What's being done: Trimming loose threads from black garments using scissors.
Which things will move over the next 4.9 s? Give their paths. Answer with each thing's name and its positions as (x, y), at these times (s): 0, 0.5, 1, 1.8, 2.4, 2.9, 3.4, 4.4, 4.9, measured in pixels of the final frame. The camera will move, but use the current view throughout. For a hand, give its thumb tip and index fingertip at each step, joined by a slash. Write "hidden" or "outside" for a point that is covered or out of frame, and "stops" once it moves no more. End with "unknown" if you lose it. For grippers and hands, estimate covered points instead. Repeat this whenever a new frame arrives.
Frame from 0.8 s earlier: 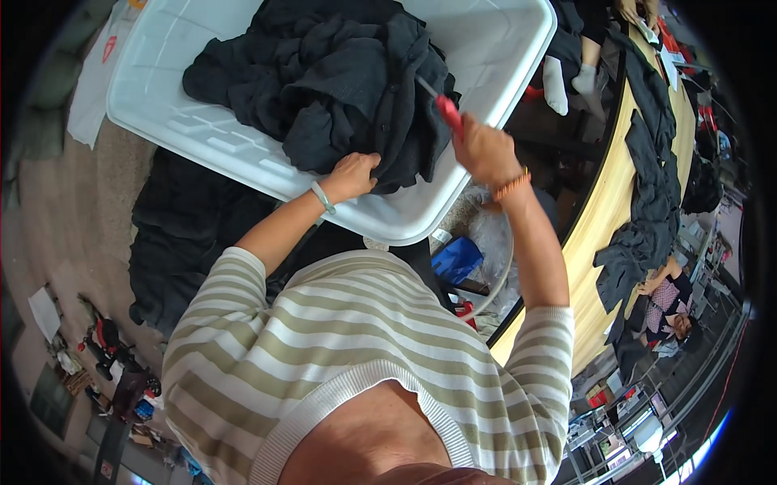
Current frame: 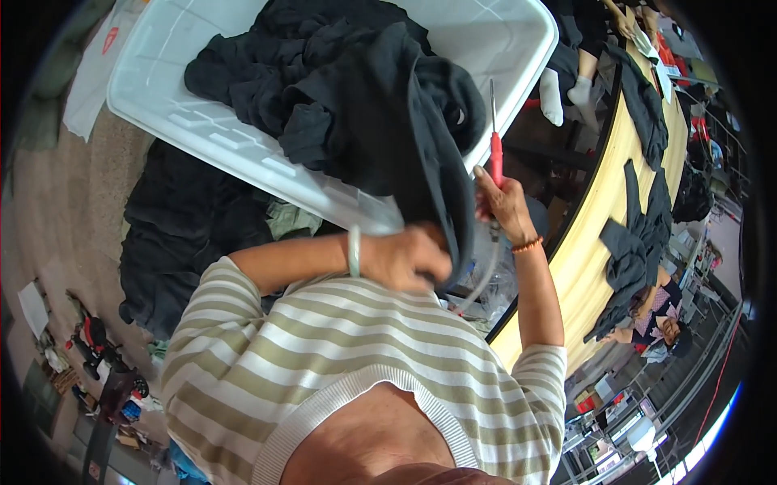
red-handled tool with metal tip: (497, 153) (498, 231) hidden hidden (538, 214) (462, 149) (503, 207) (532, 240) (492, 289)
black garment: (401, 127) (410, 156) (470, 142) (692, 247) (635, 281) stops
black garment: hidden hidden hidden (532, 205) (401, 112) (367, 105) (394, 114) (459, 193) (464, 193)
left hand: (426, 280)/(431, 269) (373, 131)/(378, 133) (539, 319)/(553, 297) (639, 309)/(670, 280) (396, 137)/(361, 112) (424, 236)/(430, 230) (372, 92)/(363, 74) (473, 191)/(479, 190) (443, 221)/(456, 207)
right hand: (473, 177)/(474, 193) (471, 275)/(483, 272) (525, 269)/(526, 251) (686, 270)/(687, 267) (529, 235)/(527, 235) (439, 178)/(455, 178) (484, 237)/(491, 225) (533, 261)/(541, 250) (494, 305)/(501, 299)

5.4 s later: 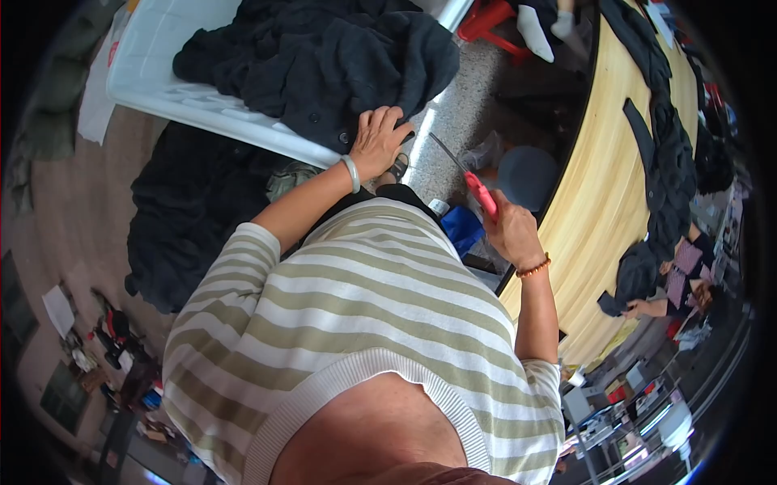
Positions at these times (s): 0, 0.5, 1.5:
red-handled tool with metal tip: (478, 192) (442, 199) (330, 154)
left hand: (406, 149)/(415, 125) (363, 177)/(350, 132) (255, 128)/(241, 120)
right hand: (485, 213)/(491, 203) (453, 216)/(454, 202) (367, 164)/(364, 154)

